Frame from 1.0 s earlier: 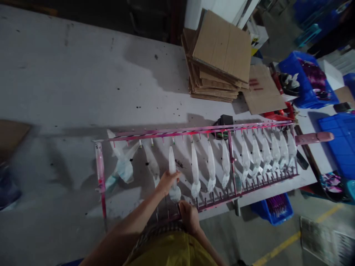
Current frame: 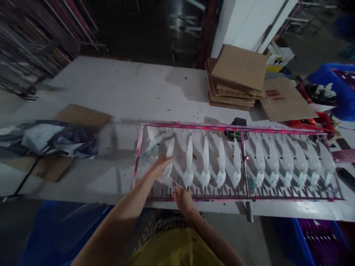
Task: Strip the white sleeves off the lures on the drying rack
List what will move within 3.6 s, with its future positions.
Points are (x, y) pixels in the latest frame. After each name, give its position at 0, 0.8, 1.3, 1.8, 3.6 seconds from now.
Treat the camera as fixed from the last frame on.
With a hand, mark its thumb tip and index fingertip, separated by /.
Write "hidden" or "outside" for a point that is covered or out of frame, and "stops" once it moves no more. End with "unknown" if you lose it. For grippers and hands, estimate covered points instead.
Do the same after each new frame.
white sleeved lure: (168, 159) (152, 169) (153, 169) (170, 156) (168, 161)
white sleeved lure: (153, 142) (153, 142) (153, 142) (153, 142) (150, 158)
left hand: (173, 162)/(171, 163) (159, 170)/(159, 168) (162, 172)/(159, 170) (176, 163)/(174, 165) (148, 163)/(148, 164)
right hand: (174, 192)/(173, 194) (171, 190)/(170, 191) (170, 187)/(170, 190) (170, 188)/(168, 190) (165, 198)/(162, 201)

